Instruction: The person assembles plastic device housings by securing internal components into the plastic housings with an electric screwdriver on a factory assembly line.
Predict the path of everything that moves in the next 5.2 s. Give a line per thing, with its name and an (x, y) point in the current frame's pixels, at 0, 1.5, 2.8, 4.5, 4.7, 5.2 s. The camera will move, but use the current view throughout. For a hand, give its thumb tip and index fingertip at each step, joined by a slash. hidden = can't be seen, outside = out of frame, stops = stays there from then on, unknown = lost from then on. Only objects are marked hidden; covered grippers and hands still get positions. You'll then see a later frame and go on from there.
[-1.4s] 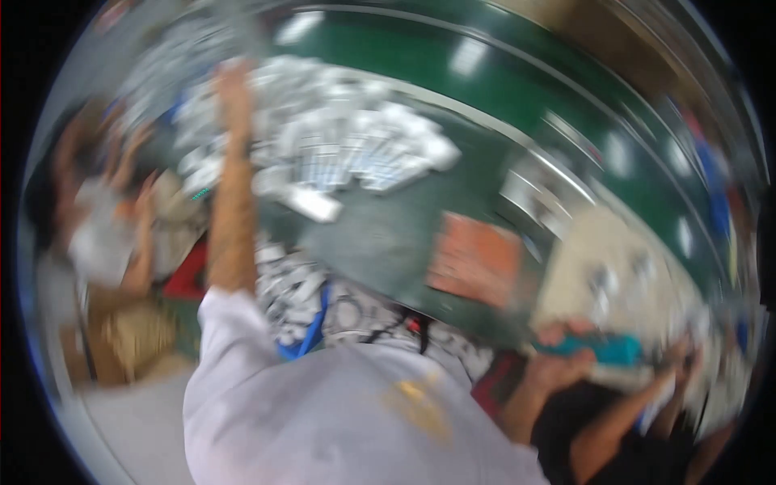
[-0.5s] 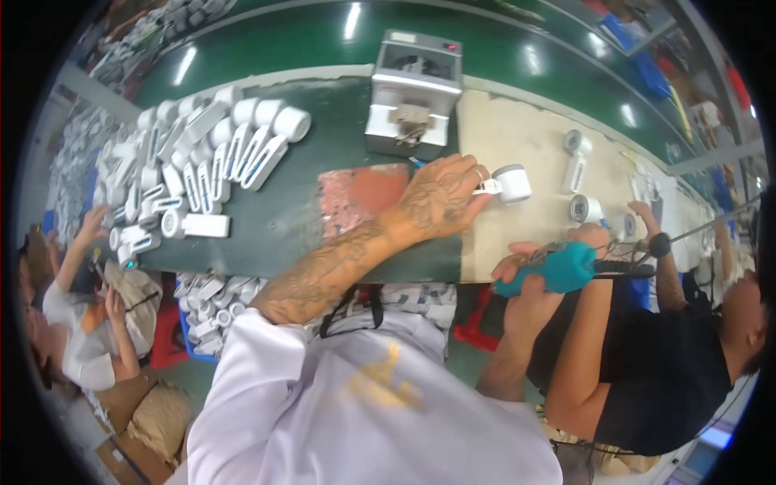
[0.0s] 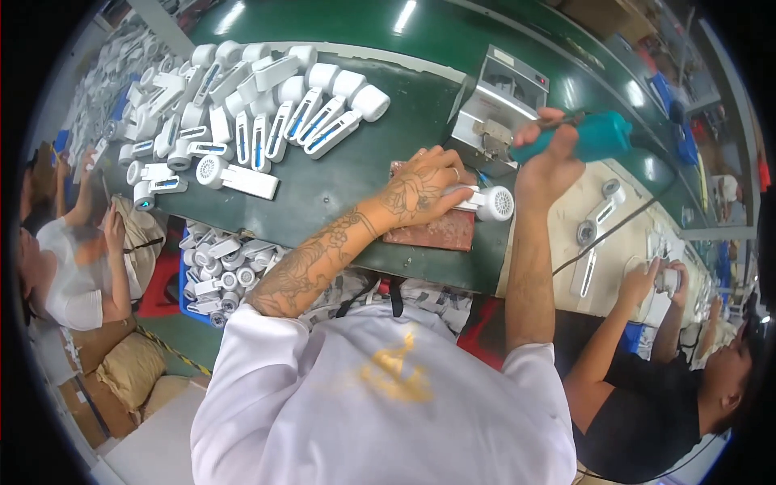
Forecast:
teal electric screwdriver: (576, 138) (554, 146) (562, 169) (566, 275) (558, 282) (582, 334)
left hand: (467, 196)/(469, 182) (469, 195)/(469, 185) (469, 193)/(473, 184) (198, 49)/(193, 38) (504, 160)/(501, 142) (590, 265)/(579, 247)
right hand: (573, 131)/(543, 117) (541, 131)/(520, 133) (554, 154)/(527, 148) (552, 278)/(534, 251) (539, 283)/(531, 259) (560, 332)/(559, 308)

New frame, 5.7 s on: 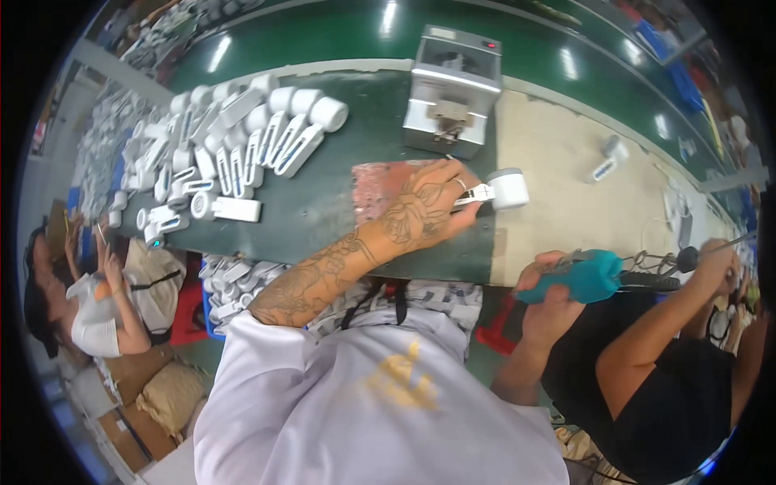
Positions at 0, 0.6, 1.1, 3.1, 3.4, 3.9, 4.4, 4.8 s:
teal electric screwdriver: (574, 279) (498, 79) (479, 74) (501, 140) (497, 150) (521, 168) (558, 254) (548, 257)
white handheld fan housing: (483, 193) (434, 188) (434, 186) (440, 183) (439, 189) (445, 195) (156, 144) hidden
left hand: (473, 208)/(477, 188) (428, 184)/(429, 174) (426, 183)/(429, 174) (429, 190)/(433, 170) (431, 196)/(431, 176) (433, 211)/(438, 188) (153, 146)/(158, 142) (439, 127)/(442, 109)
right hand: (561, 289)/(545, 254) (480, 66)/(466, 68) (459, 64)/(453, 77) (490, 132)/(467, 128) (481, 145)/(466, 145) (530, 162)/(498, 152) (575, 263)/(537, 223) (530, 266)/(511, 231)

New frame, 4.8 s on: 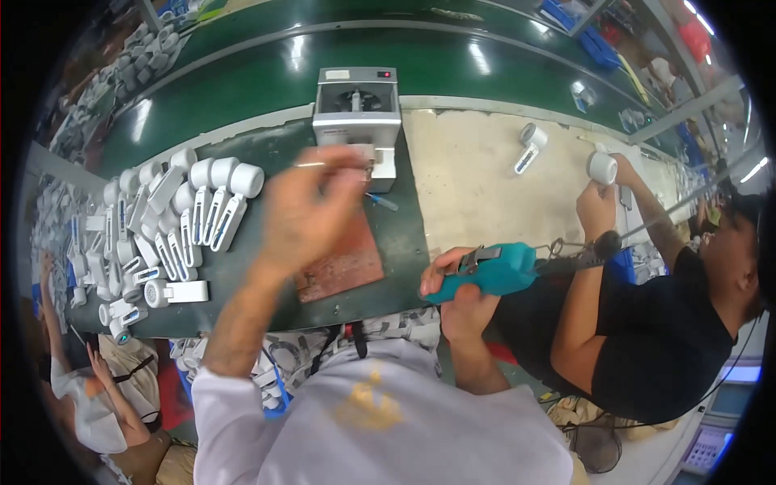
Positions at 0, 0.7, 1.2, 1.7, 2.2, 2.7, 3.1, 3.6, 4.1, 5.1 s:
teal electric screwdriver: (485, 274) (537, 263) (460, 171) (392, 121) (410, 165) (404, 170) (412, 139) (394, 133) (416, 190) (500, 249)
white handheld fan housing: (530, 148) (504, 170) (364, 240) (363, 244) (361, 243) (363, 242) (361, 237) (359, 237) (363, 236) (217, 218)
left hand: (354, 179)/(355, 158) (502, 178)/(495, 165) (362, 241)/(361, 226) (366, 238)/(369, 226) (363, 236)/(364, 226) (365, 237)/(365, 222) (362, 231)/(361, 217) (363, 231)/(359, 219) (362, 231)/(362, 219) (231, 238)/(213, 221)
right hand: (468, 291)/(444, 258) (526, 271)/(506, 245) (451, 164)/(415, 158) (369, 112)/(365, 119) (388, 158)/(376, 158) (382, 166)/(378, 179) (386, 126)/(376, 132) (374, 125)/(370, 134) (398, 191)/(384, 183) (537, 241)/(477, 220)

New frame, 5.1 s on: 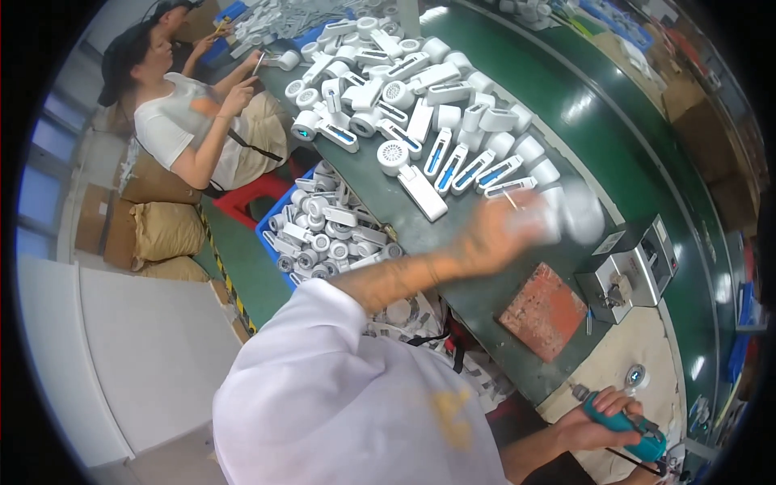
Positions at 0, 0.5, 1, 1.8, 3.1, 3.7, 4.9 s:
teal electric screwdriver: (623, 426) (607, 429) (590, 454) (632, 421) (638, 369) (636, 374) (658, 331)
white handheld fan housing: (633, 386) (633, 386) (630, 388) (578, 343) (567, 346) (565, 346) (573, 331)
left hand: (527, 231)/(527, 202) (449, 88)/(456, 73) (619, 409)/(626, 385) (559, 343)/(569, 330) (556, 345)/(560, 329) (558, 342)/(572, 328) (569, 328)/(577, 316)
right hand: (639, 439)/(632, 401) (608, 435)/(601, 403) (582, 454)/(583, 425) (634, 432)/(628, 386) (638, 372)/(628, 331) (631, 378)/(628, 334) (662, 318)/(644, 302)

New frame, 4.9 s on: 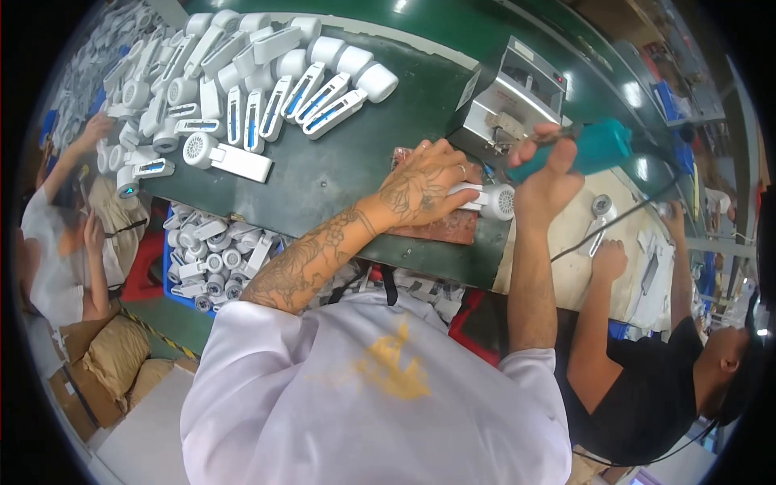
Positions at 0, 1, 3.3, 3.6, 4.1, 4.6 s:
teal electric screwdriver: (574, 152) (580, 146) (585, 287) (568, 283) (585, 321) (589, 279)
white handheld fan housing: (600, 223) (600, 223) (600, 223) (600, 223) (594, 217) (492, 216)
left hand: (469, 197)/(473, 180) (471, 194)/(469, 183) (144, 60)/(145, 59) (484, 107)/(490, 90) (601, 233)/(592, 216) (482, 225)/(485, 209)
right hand: (568, 135)/(537, 128) (573, 129)/(545, 119) (592, 296)/(566, 258) (555, 290)/(541, 255) (573, 319)/(570, 296) (591, 278)/(567, 248)

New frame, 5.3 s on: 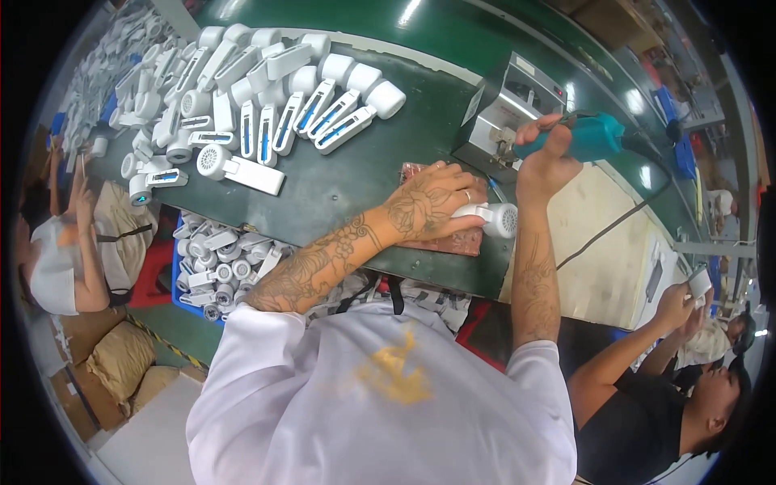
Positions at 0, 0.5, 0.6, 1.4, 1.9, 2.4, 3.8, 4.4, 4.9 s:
teal electric screwdriver: (570, 139) (574, 175) (569, 173) (570, 168) (567, 134) (567, 201) (581, 288) (570, 306) (582, 300)
white handheld fan housing: hidden hidden hidden hidden hidden hidden (598, 233) (589, 227) (551, 231)
left hand: (476, 220)/(481, 200) (477, 218)/(483, 193) (476, 218)/(481, 193) (477, 218)/(478, 190) (474, 214)/(472, 197) (472, 212)/(473, 192) (183, 73)/(168, 66) (590, 242)/(578, 217) (530, 233)/(530, 220)
right hand: (564, 128)/(544, 120) (571, 165)/(541, 150) (566, 165)/(536, 151) (562, 152)/(537, 147) (562, 122)/(539, 122) (563, 199)/(532, 178) (582, 297)/(551, 258) (552, 305)/(547, 283) (572, 299)/(562, 275)

